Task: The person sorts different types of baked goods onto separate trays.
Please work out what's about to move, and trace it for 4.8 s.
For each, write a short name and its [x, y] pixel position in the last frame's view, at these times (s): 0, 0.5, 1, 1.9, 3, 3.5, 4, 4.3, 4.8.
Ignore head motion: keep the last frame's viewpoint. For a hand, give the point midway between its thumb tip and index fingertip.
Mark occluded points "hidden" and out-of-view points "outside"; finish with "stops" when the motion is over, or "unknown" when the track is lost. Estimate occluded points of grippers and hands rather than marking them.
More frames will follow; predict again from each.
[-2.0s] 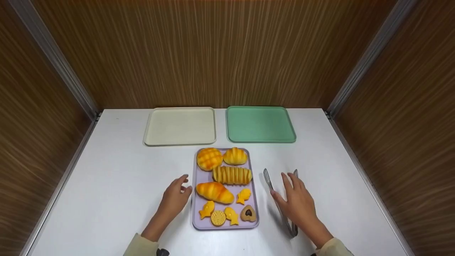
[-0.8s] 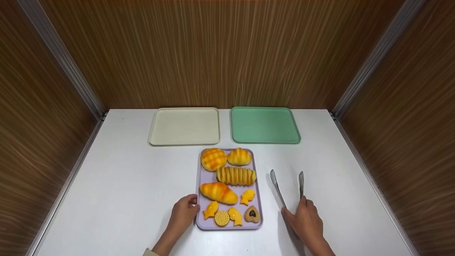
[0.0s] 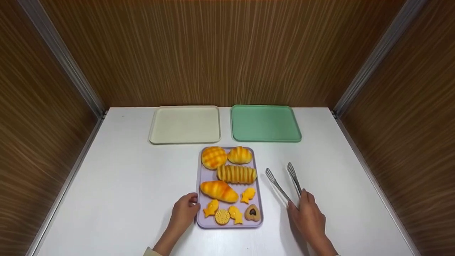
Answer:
metal tongs: [291, 193] [292, 192] [291, 189] [276, 183] [268, 180] [268, 181] [269, 181] [271, 179] [278, 166]
long striped bread roll: [237, 174] [237, 174] [237, 174] [237, 174] [236, 174] [237, 175] [237, 174] [239, 169] [249, 154]
right hand: [301, 194] [299, 193] [299, 191] [285, 185] [277, 181] [277, 182] [279, 181] [280, 178] [288, 168]

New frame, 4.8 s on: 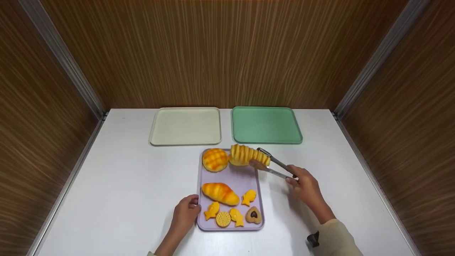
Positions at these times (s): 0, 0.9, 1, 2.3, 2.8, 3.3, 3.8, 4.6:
metal tongs: [279, 168] [301, 146] [302, 145] [295, 142] [276, 154] [267, 164] stops
long striped bread roll: [250, 156] [287, 126] stops
right hand: [290, 171] [309, 154] [309, 153] [303, 149] [286, 159] [279, 165] stops

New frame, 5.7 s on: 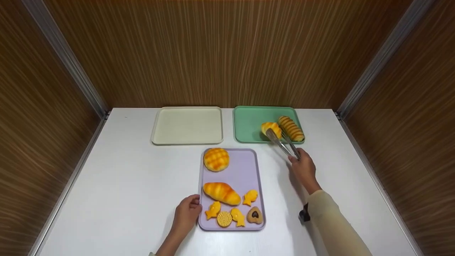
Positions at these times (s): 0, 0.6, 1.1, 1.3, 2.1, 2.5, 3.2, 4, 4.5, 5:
metal tongs: [287, 146] [287, 144] [286, 144] [285, 144] [258, 156] [247, 164] [241, 170] [239, 169] [242, 167] [252, 157]
round crosshatched bun: [217, 159] [217, 159] [217, 159] [217, 159] [217, 159] [217, 159] [217, 159] [217, 159] [220, 156] [231, 143]
right hand: [296, 152] [296, 150] [294, 149] [294, 149] [268, 160] [257, 166] [249, 171] [247, 170] [251, 169] [259, 159]

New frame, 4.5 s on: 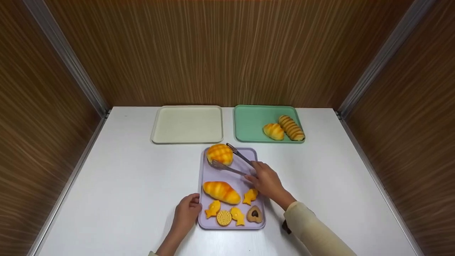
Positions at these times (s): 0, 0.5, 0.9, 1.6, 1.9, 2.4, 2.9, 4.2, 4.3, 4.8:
metal tongs: [242, 166] [252, 156] [263, 148] [264, 140] [263, 140] [263, 141] [261, 154] [250, 195] stops
round crosshatched bun: [220, 155] [231, 142] [245, 133] [250, 128] stops
right hand: [251, 168] [259, 158] [269, 151] [270, 144] [270, 144] [271, 145] [270, 157] [260, 196] stops

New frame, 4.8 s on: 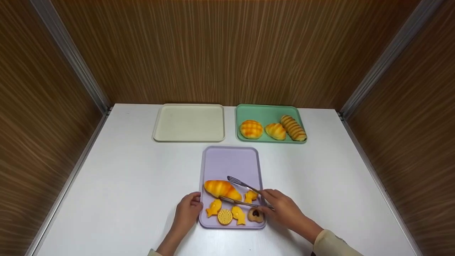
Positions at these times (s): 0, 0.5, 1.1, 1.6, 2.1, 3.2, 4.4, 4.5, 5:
metal tongs: [250, 197] [249, 198] [252, 190] [261, 169] [268, 152] [278, 130] [273, 122] stops
long orange croissant: [223, 191] [222, 190] [225, 180] [236, 155] [246, 138] [268, 120] [260, 116] stops
right hand: [262, 198] [260, 199] [263, 192] [271, 173] [278, 159] [286, 136] [279, 128] stops

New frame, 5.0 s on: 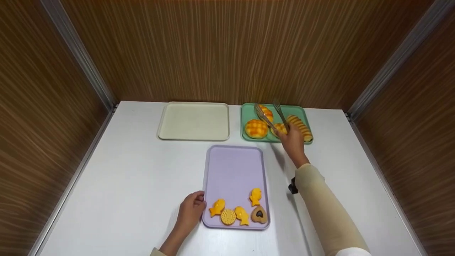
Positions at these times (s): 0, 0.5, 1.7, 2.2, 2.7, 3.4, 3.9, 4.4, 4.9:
metal tongs: [277, 122] [275, 133] [284, 188] [285, 190] [281, 183] [284, 183] [283, 183] [283, 184] [276, 180]
yellow fish-shaped cookie: [255, 196] [255, 196] [255, 196] [256, 195] [256, 187] [256, 187] [256, 185] [256, 184] [250, 176]
right hand: [284, 126] [283, 140] [293, 186] [295, 187] [291, 183] [294, 182] [293, 183] [293, 184] [286, 180]

